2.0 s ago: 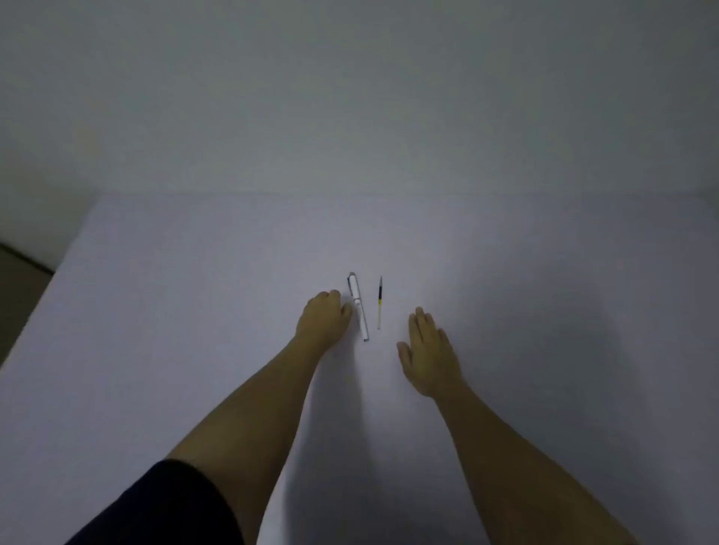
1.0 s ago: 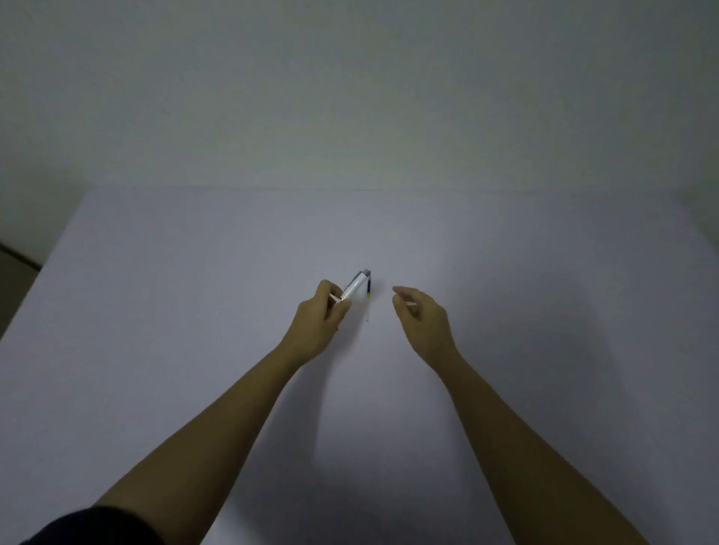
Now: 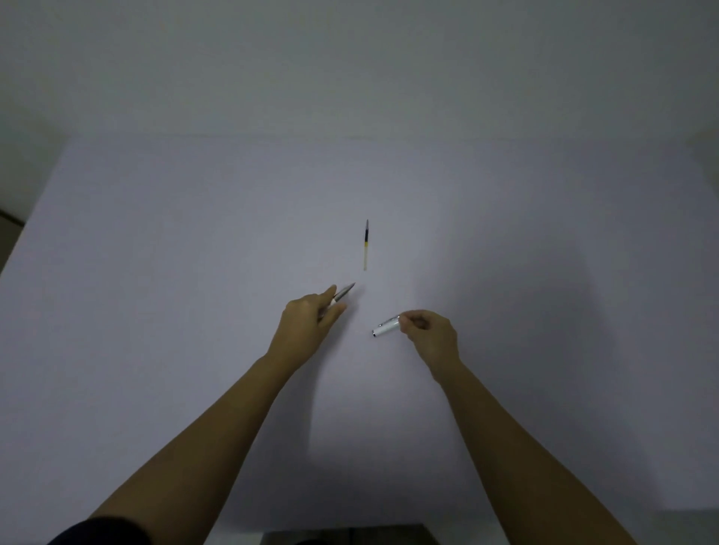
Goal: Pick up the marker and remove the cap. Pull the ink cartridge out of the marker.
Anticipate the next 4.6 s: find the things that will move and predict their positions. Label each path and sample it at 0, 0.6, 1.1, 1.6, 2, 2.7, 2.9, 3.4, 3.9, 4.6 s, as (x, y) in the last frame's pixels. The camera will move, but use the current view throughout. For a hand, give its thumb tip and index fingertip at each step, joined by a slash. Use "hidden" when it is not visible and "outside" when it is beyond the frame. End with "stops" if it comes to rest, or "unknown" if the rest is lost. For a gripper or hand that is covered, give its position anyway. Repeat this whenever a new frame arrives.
white marker barrel: (328, 306) (334, 314) (345, 315) (351, 315) (347, 319) (341, 315) (346, 321) (346, 314) stops
metal marker tip section: (344, 292) (351, 295) (370, 315) (376, 316) (373, 319) (372, 310) (371, 320) (377, 307) (378, 306) (375, 299)
left hand: (341, 300)/(334, 283) (337, 310)/(344, 301) (352, 314)/(348, 312) (356, 316)/(351, 316) (350, 319)/(346, 319) (346, 314)/(343, 322) (349, 319)/(346, 325) (348, 313)/(349, 318) (349, 315)/(353, 320) (345, 311)/(349, 323)
right hand: (402, 321)/(401, 320) (408, 308)/(406, 305) (376, 309)/(374, 327) (379, 306)/(379, 325) (375, 310)/(372, 332) (370, 316)/(372, 310) (373, 309)/(376, 319) (376, 309)/(376, 306) (376, 305)/(378, 290) (383, 299)/(377, 288)

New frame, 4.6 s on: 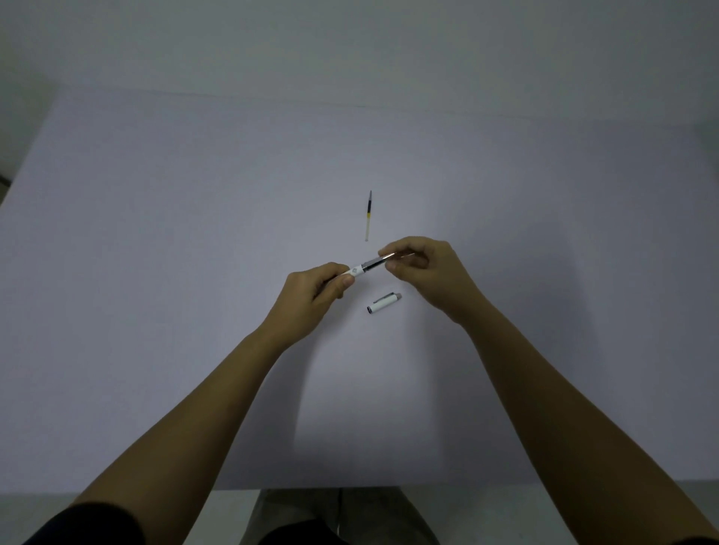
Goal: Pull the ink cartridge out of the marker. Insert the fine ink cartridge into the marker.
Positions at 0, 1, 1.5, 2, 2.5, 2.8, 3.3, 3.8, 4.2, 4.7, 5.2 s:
white marker barrel: (346, 274) (340, 286) (338, 278) (338, 282) (346, 264) (344, 275) (340, 229) (343, 217) (339, 215) (340, 216) (349, 205)
metal marker tip section: (377, 262) (399, 233) (393, 323) (385, 308) stops
white ink cartridge: hidden (361, 266) (358, 258) (358, 263) (365, 243) (389, 230) (381, 231) (382, 218) stops
fine black and yellow ink cartridge: (368, 216) (368, 216) (368, 216) (368, 216) (368, 216) (368, 216) (368, 216) (368, 216) (364, 203) (374, 174) (377, 176)
left hand: (346, 275)/(349, 288) (338, 288)/(344, 300) (335, 280)/(340, 292) (334, 284)/(338, 298) (345, 268)/(348, 277) (343, 275)/(344, 286) (341, 229)/(331, 255) (343, 218)/(334, 244) (339, 217)/(331, 244) (341, 215)/(341, 220) (347, 205)/(350, 211)
right hand: (385, 264)/(380, 252) (406, 228)/(416, 223) (395, 314)/(404, 314) (402, 302)/(412, 302) (371, 239)/(370, 234) (398, 212)/(396, 211) (380, 212)/(386, 215) (383, 198)/(386, 203) (369, 204)/(372, 205) (379, 172)/(381, 169) (380, 177)/(382, 170)

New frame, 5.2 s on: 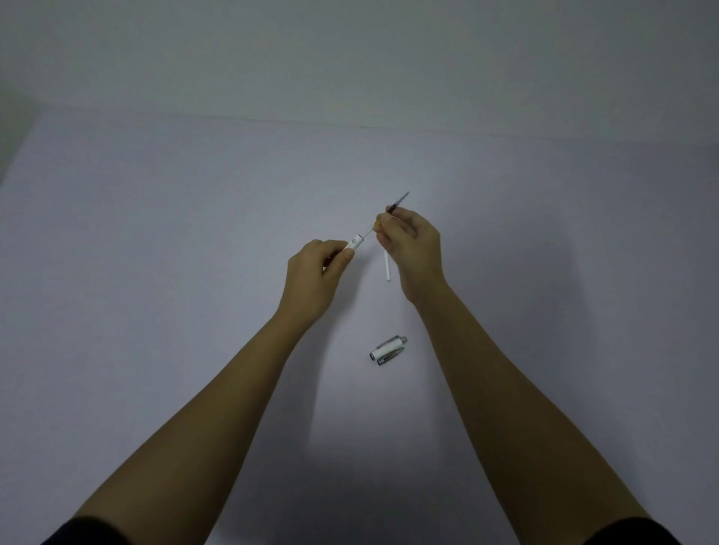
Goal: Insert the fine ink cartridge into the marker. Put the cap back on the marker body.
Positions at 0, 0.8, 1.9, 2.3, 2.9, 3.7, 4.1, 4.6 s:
white marker barrel: (351, 246) (347, 251) (343, 275) (343, 278) (347, 294) (356, 284) (353, 289) (347, 289)
metal marker tip section: (390, 356) (390, 356) (389, 355) (403, 358) (418, 276) (390, 281) (384, 288) (379, 287)
fine black and yellow ink cartridge: (382, 217) (369, 236) (365, 260) (363, 263) (372, 285) hidden hidden hidden
left hand: (348, 248)/(351, 251) (342, 254)/(348, 258) (336, 278)/(342, 281) (337, 283)/(343, 285) (341, 296)/(349, 298) (348, 287)/(353, 295) (344, 290)/(352, 287) (339, 289)/(343, 295)
right hand: (384, 216)/(387, 208) (401, 258)/(395, 266) (390, 351)/(402, 347) (404, 349)/(414, 340) (426, 275)/(435, 269) (398, 282)/(396, 270) (397, 280)/(395, 299) (394, 279)/(388, 286)

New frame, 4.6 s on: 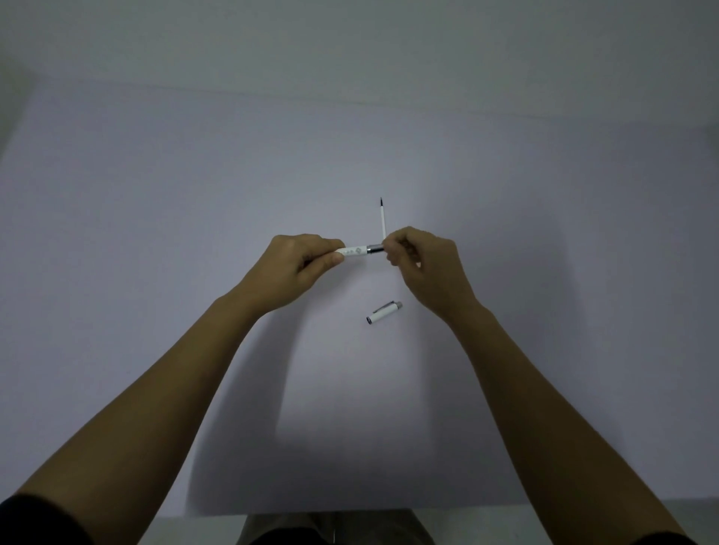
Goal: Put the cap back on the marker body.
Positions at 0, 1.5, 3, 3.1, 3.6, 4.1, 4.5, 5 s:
white marker barrel: (347, 252) (352, 256) (342, 262) (338, 260) (332, 255) (327, 266) (332, 268) (331, 274)
white marker cap with clip: (384, 311) (384, 311) (384, 311) (384, 311) (382, 303) (400, 252) (390, 261) (365, 263)
metal marker tip section: (377, 248) (381, 253) (376, 256) (372, 254) (365, 247) (359, 260) (359, 266) hidden
left hand: (339, 251)/(343, 258) (342, 257)/(344, 264) (331, 263)/(337, 264) (328, 262)/(332, 266) (321, 261)/(326, 266) (318, 269)/(318, 278) (324, 269)/(323, 280) (324, 277)/(320, 285)
right hand: (392, 242)/(386, 249) (385, 247)/(391, 250) (394, 235)/(378, 241) (401, 243)/(391, 235) (389, 307)/(390, 301) (407, 259)/(403, 244) (397, 262)/(392, 247) (377, 259)/(370, 254)

